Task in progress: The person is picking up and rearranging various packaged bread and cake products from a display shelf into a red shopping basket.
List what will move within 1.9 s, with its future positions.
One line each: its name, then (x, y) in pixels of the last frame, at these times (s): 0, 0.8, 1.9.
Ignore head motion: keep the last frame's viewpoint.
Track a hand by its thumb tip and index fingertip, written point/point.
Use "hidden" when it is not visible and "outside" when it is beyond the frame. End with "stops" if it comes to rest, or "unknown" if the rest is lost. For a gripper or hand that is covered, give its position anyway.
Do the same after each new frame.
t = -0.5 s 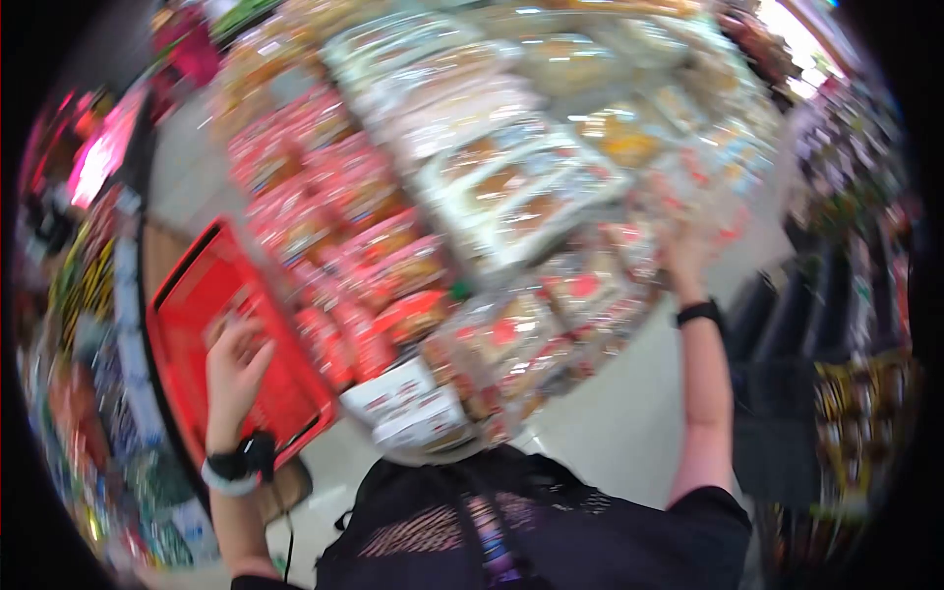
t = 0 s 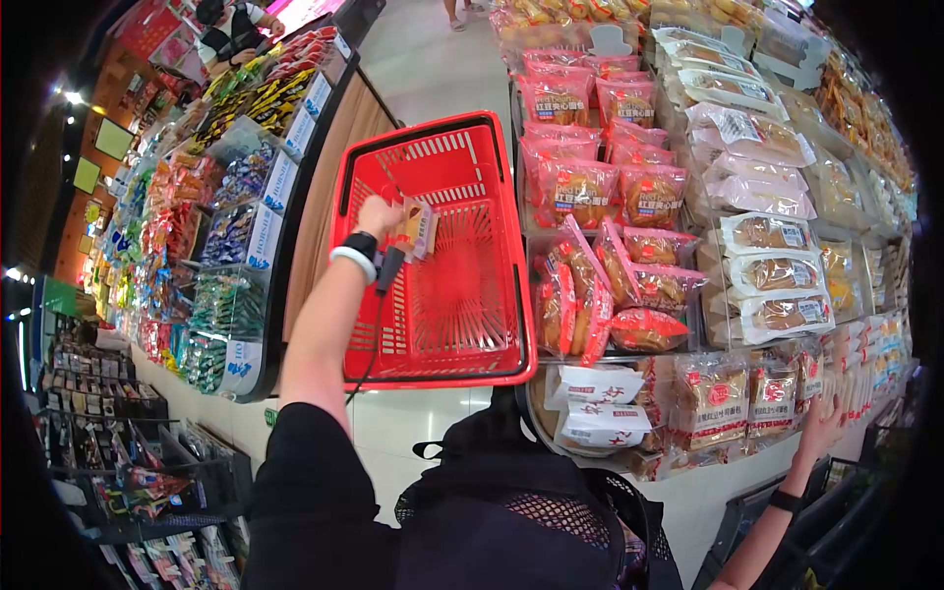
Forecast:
small clear cake packet with yellow and purple label: (415, 229) (433, 222) (855, 410)
left hand: (405, 215)/(394, 209) (427, 242)/(414, 224) (577, 344)/(577, 307)
right hand: (820, 400)/(840, 397) (684, 395)/(722, 357) (856, 409)/(855, 407)

